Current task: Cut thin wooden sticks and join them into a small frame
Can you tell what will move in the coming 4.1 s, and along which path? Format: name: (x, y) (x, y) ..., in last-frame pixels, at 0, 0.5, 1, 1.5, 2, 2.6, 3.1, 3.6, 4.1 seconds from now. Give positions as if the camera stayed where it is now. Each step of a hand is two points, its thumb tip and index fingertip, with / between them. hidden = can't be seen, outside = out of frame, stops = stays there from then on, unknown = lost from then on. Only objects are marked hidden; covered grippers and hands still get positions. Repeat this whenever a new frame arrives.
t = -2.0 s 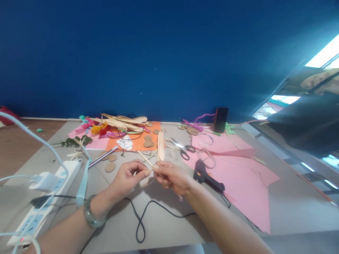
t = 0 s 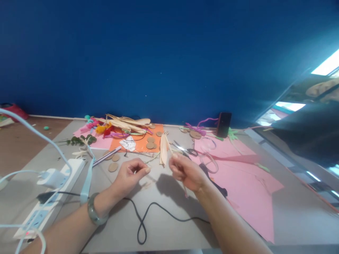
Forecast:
thin wooden stick: (173, 157) (150, 168) (152, 169) (151, 170) (156, 166) (150, 167) (152, 169) (160, 162) (154, 168)
thin corn husk strip: (152, 168) (151, 172) (153, 174) (153, 176) (154, 173) (152, 171) (153, 175) (155, 167) (154, 175)
right hand: (168, 156)/(173, 165) (153, 170)/(158, 177) (154, 167)/(160, 176) (154, 169)/(159, 179) (159, 165)/(166, 174) (152, 171)/(158, 176) (154, 170)/(162, 178) (162, 163)/(171, 171) (157, 169)/(165, 177)

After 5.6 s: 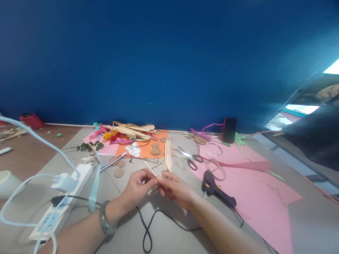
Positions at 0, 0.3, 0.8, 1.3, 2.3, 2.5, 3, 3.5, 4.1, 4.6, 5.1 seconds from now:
thin wooden stick: (155, 175) (157, 174) (159, 167) (153, 174) (155, 176) (156, 176) (166, 161) (162, 178) (156, 176) (166, 166) (156, 173)
thin corn husk strip: (157, 181) (158, 180) (157, 176) (156, 178) (157, 183) (158, 182) (159, 173) (157, 177) (156, 180) (156, 170) (140, 175)
left hand: (157, 179)/(155, 182) (157, 179)/(153, 183) (155, 176)/(151, 180) (156, 178)/(152, 181) (158, 180)/(155, 184) (157, 180)/(155, 184) (154, 176)/(151, 179) (155, 177)/(154, 180) (157, 179)/(154, 183) (151, 173)/(147, 175) (137, 176)/(134, 179)
right hand: (158, 175)/(164, 183) (160, 174)/(169, 182) (164, 171)/(168, 178) (157, 177)/(163, 185) (158, 177)/(166, 185) (159, 177)/(168, 184) (169, 164)/(173, 173) (162, 168)/(163, 179) (156, 178)/(163, 184) (167, 168)/(174, 176) (159, 176)/(163, 180)

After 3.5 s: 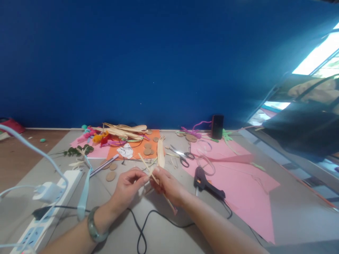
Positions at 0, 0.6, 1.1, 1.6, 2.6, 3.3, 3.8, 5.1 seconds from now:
thin wooden stick: (154, 178) (148, 176) (157, 165) (149, 173) (148, 174) (153, 171) (150, 166) (146, 176)
thin corn husk strip: (149, 177) (149, 181) (148, 170) (133, 176) hidden (144, 174) (147, 171) (147, 181)
left hand: (147, 177)/(146, 180) (150, 179)/(147, 183) (143, 173)/(139, 176) (129, 178)/(127, 181) unknown
right hand: (154, 167)/(155, 178) (148, 178)/(155, 183) (158, 167)/(166, 174) (152, 176)/(156, 180) (151, 177)/(151, 180) (151, 175)/(155, 179) (155, 167)/(154, 175) (147, 177)/(156, 185)

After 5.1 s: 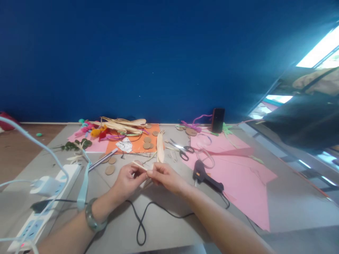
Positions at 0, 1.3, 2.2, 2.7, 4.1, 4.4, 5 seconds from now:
thin wooden stick: (146, 170) (145, 167) (157, 156) (147, 167) (157, 156) (154, 159) (155, 160)
thin corn husk strip: (147, 174) (146, 171) (149, 166) (147, 171) (135, 165) (134, 168) (134, 168)
left hand: (149, 172)/(147, 177) (148, 169)/(145, 173) (147, 171)/(144, 177) (148, 170)/(146, 173) (134, 165)/(131, 169) (129, 170)/(128, 173) (128, 171)/(130, 170)
right hand: (147, 171)/(156, 178) (147, 170)/(152, 176) (159, 158)/(162, 167) (148, 172)/(154, 177) (156, 160)/(159, 163) stops

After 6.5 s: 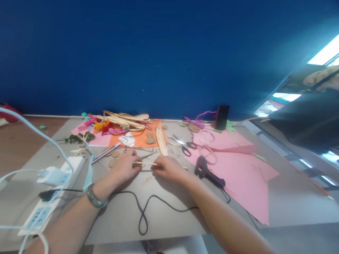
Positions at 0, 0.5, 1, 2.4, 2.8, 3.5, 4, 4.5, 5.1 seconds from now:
thin wooden stick: (153, 164) (154, 168) (159, 161) (152, 160) (163, 154) (163, 154) (148, 159) stops
thin corn husk strip: hidden hidden (150, 168) (151, 161) (152, 160) (153, 162) (150, 162) (150, 169) (151, 169)
left hand: (139, 164)/(142, 165) (137, 157)/(140, 155) (149, 166)/(147, 169) (149, 161)/(146, 164) (147, 161)/(147, 164) (150, 162)/(148, 166) (149, 160)/(147, 163) (152, 164)/(149, 168) (152, 162)/(149, 167)
right hand: (156, 171)/(155, 170) (157, 171)/(156, 173) (157, 165)/(158, 168) (153, 163)/(154, 165) (155, 156)/(158, 158) (157, 156)/(159, 161) (152, 163)/(152, 167) (150, 163)/(157, 169) (151, 162)/(158, 167)

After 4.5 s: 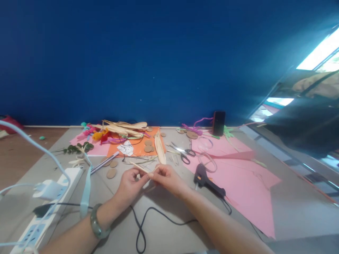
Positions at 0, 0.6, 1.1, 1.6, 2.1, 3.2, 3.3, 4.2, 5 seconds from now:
thin wooden stick: (147, 173) (147, 170) (147, 171) (148, 172) (147, 171) (148, 170) (147, 171) (169, 160) (148, 173)
thin corn husk strip: (148, 179) (149, 179) (147, 181) (147, 182) (147, 182) (148, 180) (148, 177) (152, 168) (148, 185)
right hand: (148, 173)/(155, 179) (149, 172)/(156, 177) (149, 171)/(155, 178) (150, 172)/(158, 178) (150, 173)/(159, 178) (149, 175)/(155, 177) (148, 174)/(155, 178) (164, 159)/(170, 168) (150, 172)/(158, 181)

